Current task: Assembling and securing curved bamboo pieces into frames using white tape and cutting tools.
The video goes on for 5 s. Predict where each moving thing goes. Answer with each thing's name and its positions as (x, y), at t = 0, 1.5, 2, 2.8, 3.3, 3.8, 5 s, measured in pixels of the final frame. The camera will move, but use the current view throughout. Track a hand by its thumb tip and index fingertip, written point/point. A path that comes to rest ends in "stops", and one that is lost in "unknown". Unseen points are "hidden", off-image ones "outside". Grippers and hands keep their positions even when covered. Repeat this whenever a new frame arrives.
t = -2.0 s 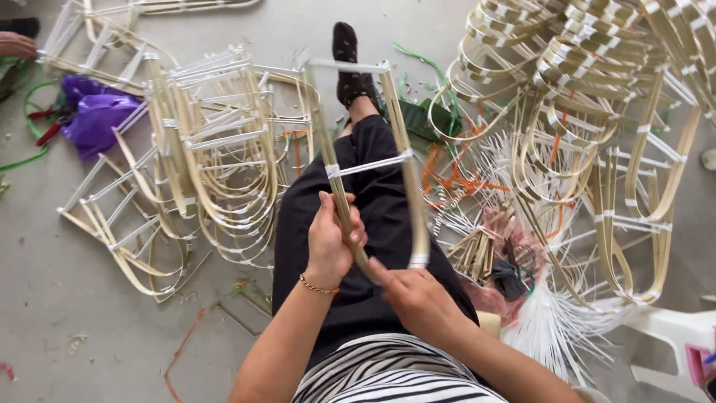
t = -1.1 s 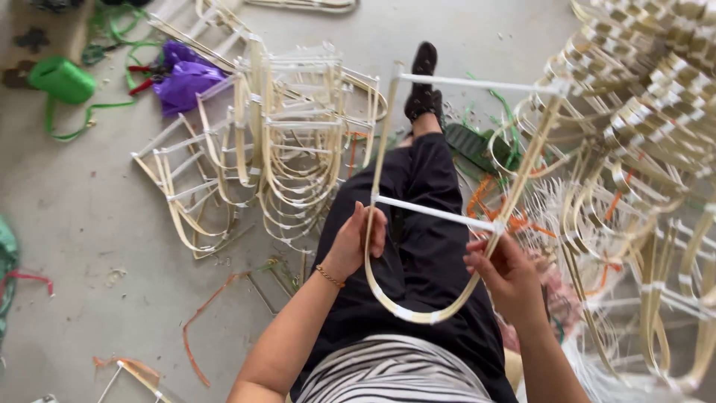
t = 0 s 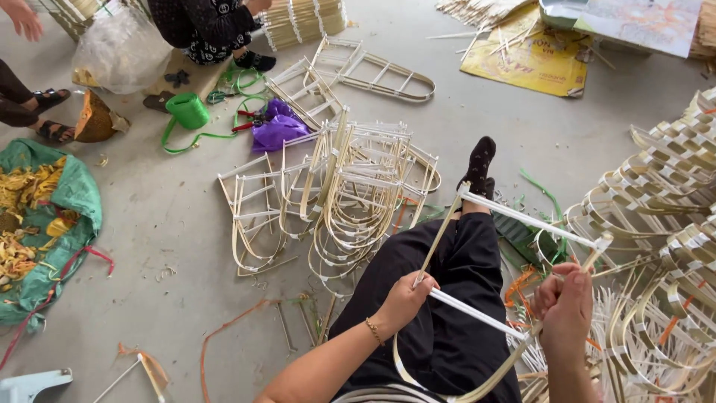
U-shaped bamboo frame with white crossbars: (490, 305) (482, 304) (489, 305) (480, 309) (477, 307) (468, 303) (446, 283)
left hand: (430, 282)/(434, 293) (431, 284)/(429, 294) (433, 286)/(430, 301) (426, 282)/(426, 300) (413, 289)/(426, 296) (419, 292)/(431, 298) (395, 221)/(403, 212)
right hand: (577, 273)/(554, 272) (544, 283)/(542, 269) (595, 264)/(587, 239) (570, 246)/(569, 233) (608, 262)/(561, 234) (558, 284)/(529, 260) (495, 350)/(502, 325)

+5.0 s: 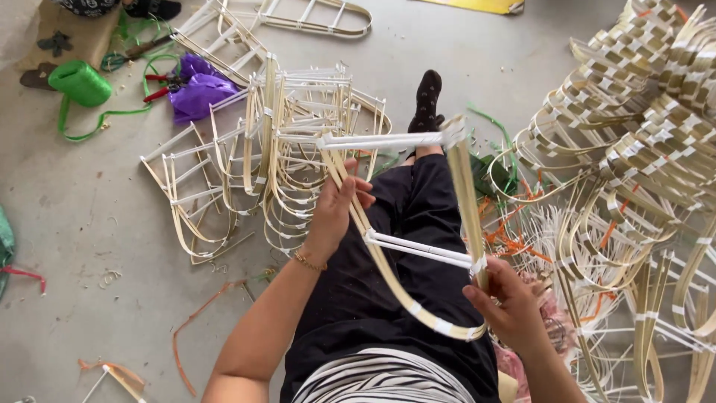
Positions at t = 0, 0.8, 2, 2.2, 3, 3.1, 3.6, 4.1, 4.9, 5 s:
U-shaped bamboo frame with white crossbars: (414, 235) (460, 236) (442, 229) (488, 188) (445, 185) (446, 185) (479, 205) (460, 208) (322, 128) (322, 128)
left hand: (351, 179)/(359, 167) (395, 218)/(398, 183) (381, 207)/(378, 179) (398, 247)/(397, 217) (402, 247)/(412, 244) (400, 249)/(410, 246) (401, 258)/(402, 261) (383, 250)/(388, 263) (372, 209)/(358, 177) (392, 235)/(384, 207)
right hand: (468, 291)/(473, 266) (501, 266)/(501, 247) (496, 260)/(488, 251) (522, 239)/(523, 226) (470, 255)/(481, 225) (472, 252)/(480, 225) (499, 253)/(504, 234) (480, 257)/(484, 234) (419, 296)/(416, 294) (416, 291)/(413, 291)

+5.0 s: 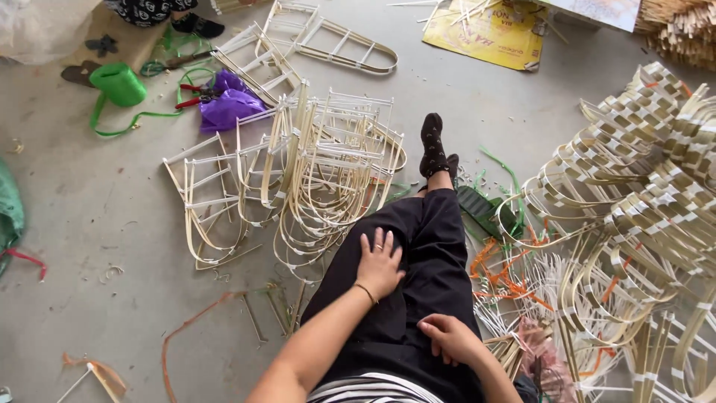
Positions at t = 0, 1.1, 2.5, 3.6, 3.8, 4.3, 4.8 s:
U-shaped bamboo frame with white crossbars: hidden hidden (523, 258) (447, 276) (443, 288) (442, 290) (447, 294)
left hand: (403, 268)/(398, 239) (403, 290)/(398, 278) (401, 269)/(397, 267) (379, 241)/(399, 263) (381, 225)/(405, 230) (394, 227)/(410, 225) (406, 250)/(411, 246)
right hand: (423, 328)/(419, 327) (461, 300)/(469, 286) (492, 300)/(497, 293) (497, 289)/(520, 257) (496, 299)/(521, 265) (500, 310)/(521, 275) (504, 311)/(520, 278)

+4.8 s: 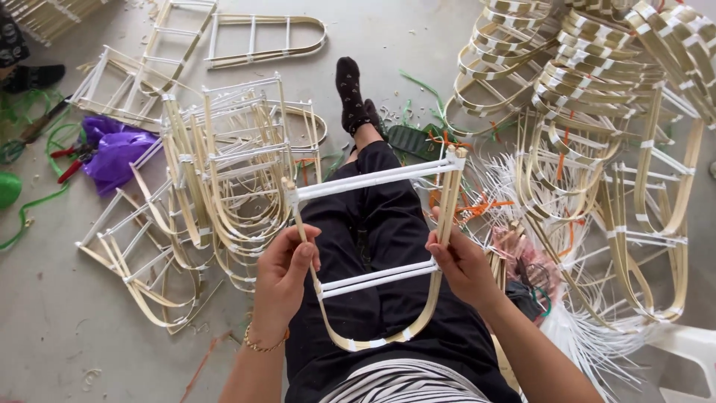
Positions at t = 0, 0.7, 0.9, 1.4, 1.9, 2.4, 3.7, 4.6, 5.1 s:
U-shaped bamboo frame with white crossbars: (378, 257) (351, 268) (366, 259) (427, 187) (172, 174) (212, 166) stops
U-shaped bamboo frame with white crossbars: hidden hidden hidden hidden hidden hidden (564, 182) (479, 190) (410, 154)
left hand: (309, 245)/(318, 235) (203, 215)/(232, 189) (252, 215)/(279, 195) (329, 253)/(347, 245) (185, 238)/(178, 233) (351, 238)/(339, 213) (339, 250)/(330, 233) (348, 250)/(347, 242) (301, 231)/(343, 230)
right hand: (433, 249)/(436, 212) (422, 291)/(408, 261) (414, 284)/(404, 254) (472, 235)/(454, 208) (404, 266)/(395, 239) (405, 277)/(399, 260) (534, 185)/(563, 174) (470, 264)/(467, 263) (402, 332)/(401, 315)

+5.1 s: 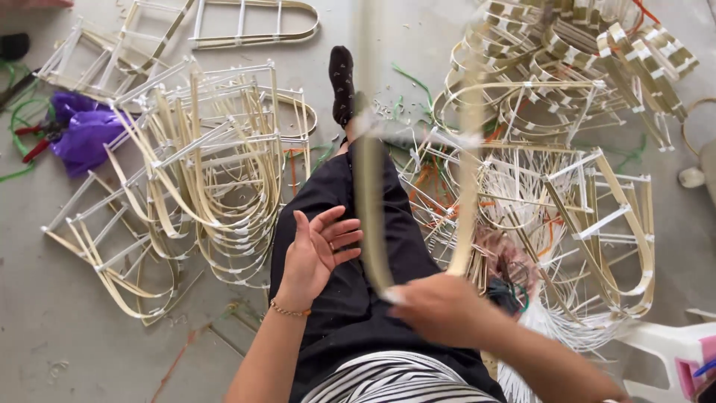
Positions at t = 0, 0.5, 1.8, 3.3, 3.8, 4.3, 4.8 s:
U-shaped bamboo frame with white crossbars: (416, 140) (363, 212) (343, 258) (356, 160) (425, 187) (410, 196) (431, 234)
dark gray cloth: (503, 297) (503, 297) (503, 297) (513, 276) (410, 189) (368, 263) (424, 188)
left hand: (302, 213)/(344, 214) (296, 235)/(310, 257) (307, 243)/(318, 229) (386, 263)/(387, 239) (374, 281)/(379, 256) (367, 288)/(375, 269) (354, 288)/(365, 272)
right hand: (401, 316)/(400, 300) (439, 240)/(442, 216) (390, 310)/(389, 267) (498, 277)/(510, 267) (394, 214)/(397, 195) (396, 205)/(394, 204) (407, 200)/(403, 193)

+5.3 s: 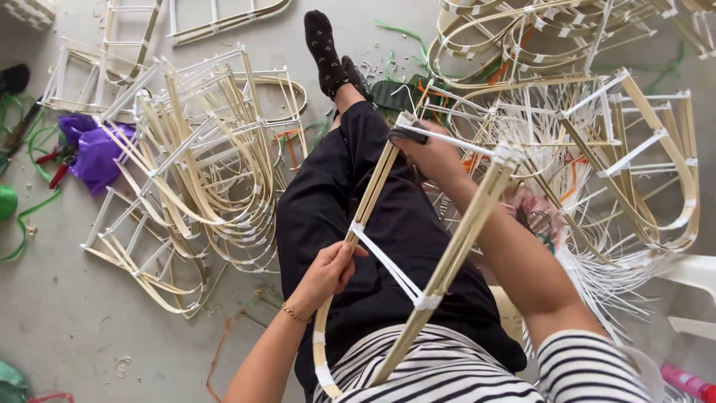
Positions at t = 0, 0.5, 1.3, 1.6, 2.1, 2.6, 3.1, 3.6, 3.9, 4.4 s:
U-shaped bamboo frame with white crossbars: (403, 257) (339, 200) (405, 230) (375, 247) (391, 240) (382, 129) (402, 147) (330, 128) (337, 139) (386, 155)
dark gray cloth: (409, 134) (425, 190) (392, 183) (386, 198) (420, 145) (456, 150) (408, 185) (398, 204) (381, 256) (365, 232)
left hand: (349, 242)/(364, 255) (281, 213)/(290, 210) (362, 248)/(376, 257) (364, 257)/(378, 268) (371, 257)/(385, 265) (358, 269)/(375, 248) (373, 267)/(379, 242) (344, 256)/(368, 241) (332, 239)/(329, 218) (351, 261)/(362, 237)
right hand: (384, 162)/(387, 162) (408, 184)/(390, 179) (377, 197)/(377, 186) (390, 180)/(388, 180) (406, 160)/(401, 168) (439, 140)/(433, 130) (390, 185)/(393, 175) (384, 220)/(382, 213) (371, 265)/(369, 246) (361, 245)/(359, 196)

